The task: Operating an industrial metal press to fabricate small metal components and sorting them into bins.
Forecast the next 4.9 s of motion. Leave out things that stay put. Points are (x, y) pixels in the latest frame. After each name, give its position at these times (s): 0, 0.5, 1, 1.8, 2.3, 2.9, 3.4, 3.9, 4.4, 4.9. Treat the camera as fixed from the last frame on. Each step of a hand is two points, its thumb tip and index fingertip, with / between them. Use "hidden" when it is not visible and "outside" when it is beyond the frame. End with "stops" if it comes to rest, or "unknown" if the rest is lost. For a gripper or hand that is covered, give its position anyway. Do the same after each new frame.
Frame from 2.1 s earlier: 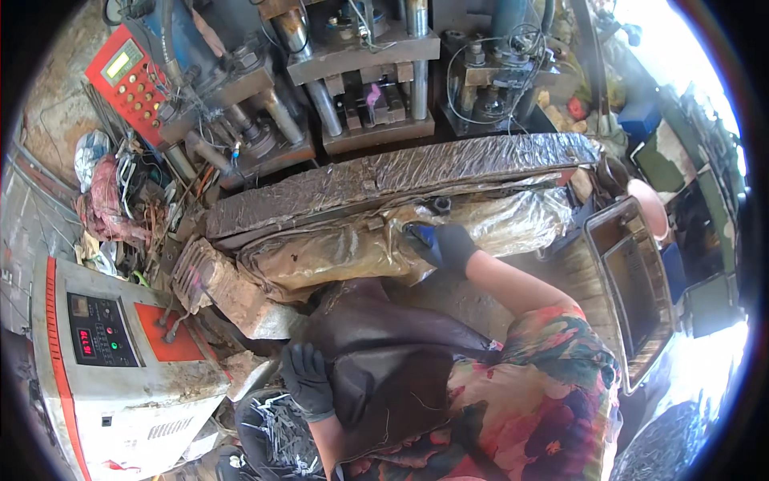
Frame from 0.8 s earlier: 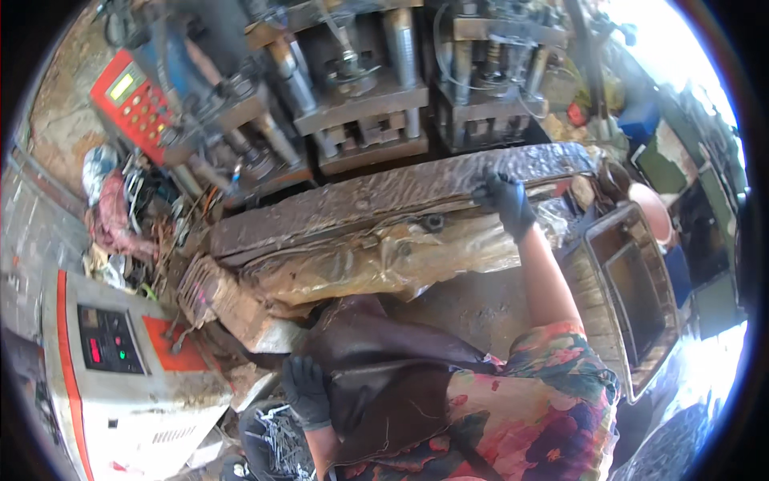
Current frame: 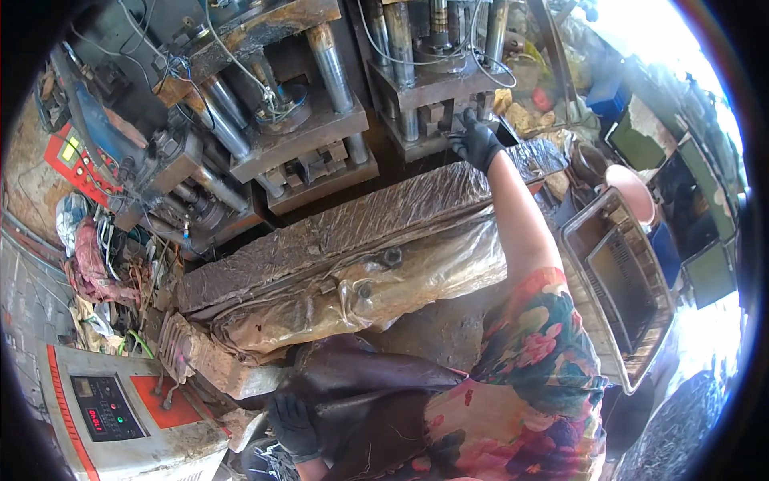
pressed metal blank: (455, 112) (452, 102) (603, 168) hidden hidden hidden hidden hidden hidden hidden
glowing metal blank: hidden hidden hidden (193, 372) (282, 265) (454, 105) (453, 106) (452, 108) (452, 108) hidden
left hand: (271, 413)/(272, 395) (270, 413)/(271, 393) (272, 395)/(275, 379) (275, 425)/(276, 410) (296, 413)/(290, 401) (277, 417)/(273, 399) (272, 419)/(272, 401) (272, 421)/(272, 401) stops
right hand: (467, 108)/(452, 118) (452, 106)/(443, 112) (598, 169)/(591, 170) (201, 360)/(213, 374) (287, 347)/(284, 353) (448, 114)/(439, 123) (456, 114)/(452, 119) (506, 165)/(499, 184) (486, 216)/(494, 229) (353, 167)/(344, 182)

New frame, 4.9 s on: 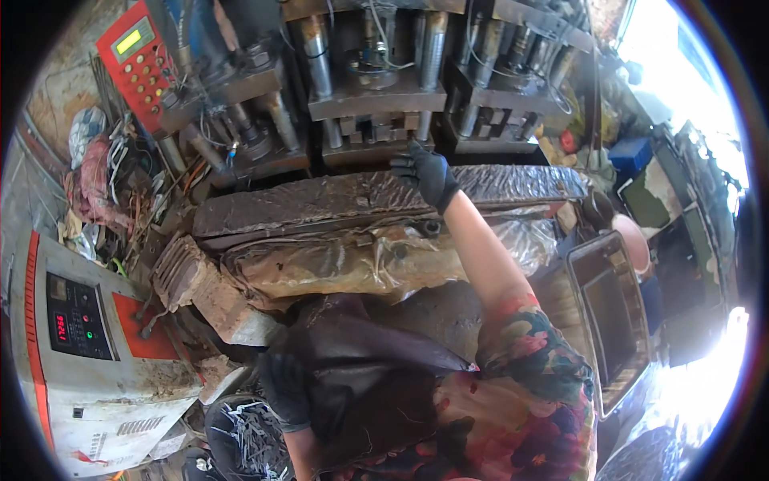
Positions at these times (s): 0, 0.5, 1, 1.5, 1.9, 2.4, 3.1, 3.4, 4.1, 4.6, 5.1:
grey metal blank: hidden hidden hidden (233, 418) (233, 418) (231, 433) (243, 304) (246, 276) (230, 304) (255, 289) (261, 302)
left hand: (267, 375)/(266, 355) (267, 379)/(271, 359) (276, 373)/(277, 353) (279, 433)/(276, 424) (267, 418)/(261, 415) (236, 436)/(236, 436) (197, 349)/(201, 333) (184, 328)/(185, 312) (187, 319)/(192, 320) (145, 299)/(149, 296) (211, 364)/(203, 348)
right hand: (413, 140)/(399, 151) (425, 154)/(415, 144) (476, 210)/(472, 198) (295, 344)/(290, 348) (287, 343)/(285, 346) (283, 343)/(282, 348) (255, 331)/(251, 341) (243, 295)/(232, 302) (236, 318)/(230, 319) (265, 322)/(257, 325) (264, 322)/(256, 331)

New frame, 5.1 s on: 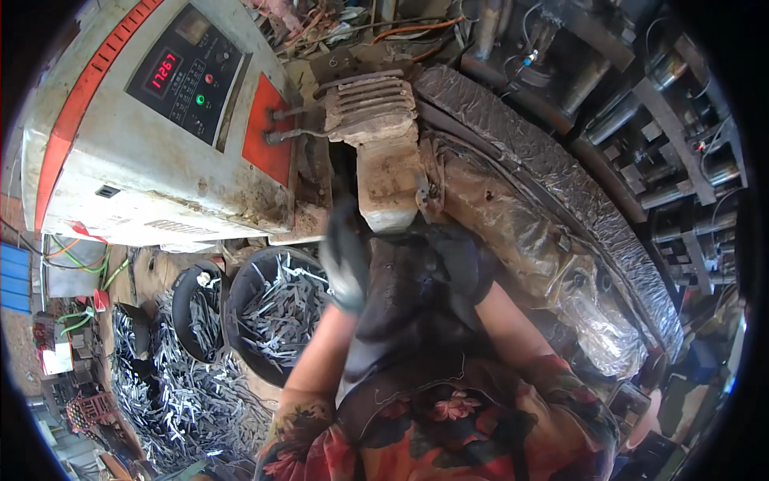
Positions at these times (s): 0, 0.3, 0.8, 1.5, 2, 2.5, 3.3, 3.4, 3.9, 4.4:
grey metal blank: (423, 200) (397, 160) (366, 234) (331, 324) (330, 304) (382, 204) (371, 231) (370, 229) (368, 169) (356, 142)
left hand: (347, 231)/(347, 205) (416, 284)/(412, 259) (388, 281)/(378, 259) (311, 343)/(305, 331) (330, 357)/(321, 346) (346, 308)/(348, 295) (290, 338)/(279, 329) (294, 337)/(290, 332) (279, 354)/(279, 350) (309, 333)/(315, 328)
right hand: (432, 231)/(413, 231) (407, 201)/(392, 202) (402, 229)/(386, 222) (353, 321)/(351, 324) (335, 302)/(328, 306) (404, 259)/(387, 249) (398, 270)/(381, 267) (398, 271)/(382, 268) (385, 215)/(366, 213) (362, 158)/(346, 163)

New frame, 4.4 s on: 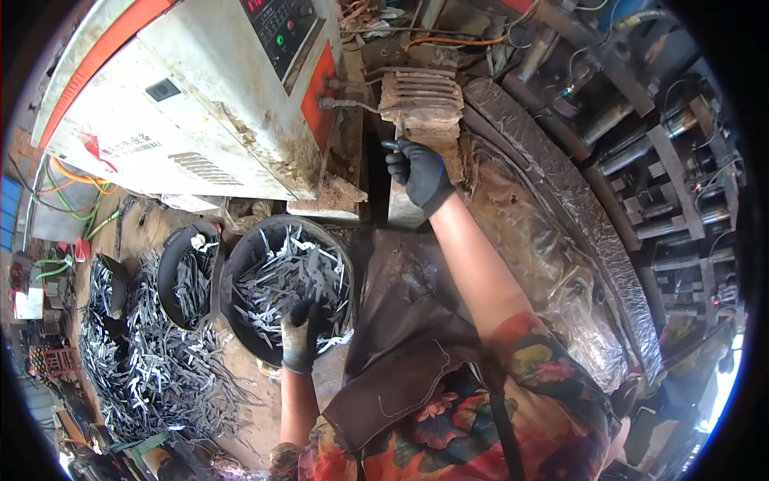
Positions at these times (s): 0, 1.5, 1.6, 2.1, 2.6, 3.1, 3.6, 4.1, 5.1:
left hand: (317, 305)/(322, 301) (370, 283)/(376, 269) (358, 289)/(366, 276) (267, 366)/(267, 356) (277, 367)/(276, 358) (265, 307)/(260, 302) (287, 312)/(277, 309) (270, 325)/(275, 331) (282, 319)/(277, 330)
right hand: (402, 142)/(386, 144) (433, 138)/(418, 159) (433, 152)/(417, 174) (317, 287)/(326, 285) (317, 308)/(319, 300) (244, 283)/(235, 281) (269, 275)/(269, 283) (268, 244)/(275, 241) (254, 274)/(266, 263)

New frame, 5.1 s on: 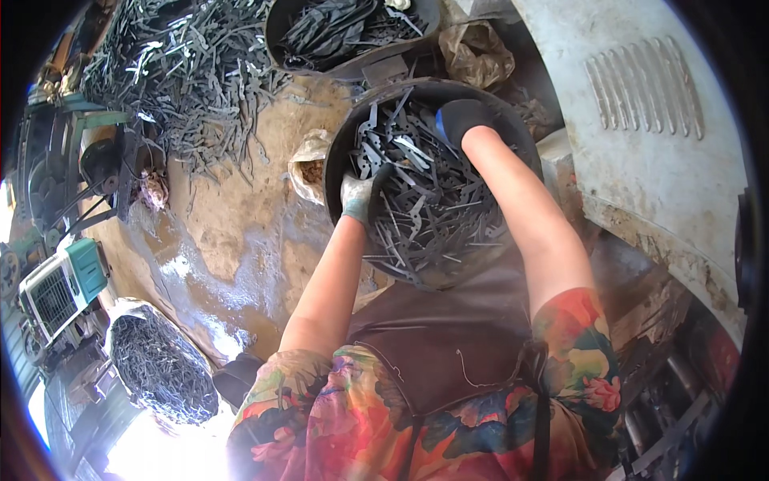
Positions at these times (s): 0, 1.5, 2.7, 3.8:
bunch of metal blanks: (402, 150) (418, 138) (470, 128) (459, 170)
left hand: (387, 170)/(363, 164) (429, 165)/(394, 132) (480, 129)/(477, 115) (468, 200)/(470, 166)
right hand: (431, 115)/(448, 120) (425, 132)/(418, 126) (532, 94)/(484, 90) (470, 166)/(469, 149)

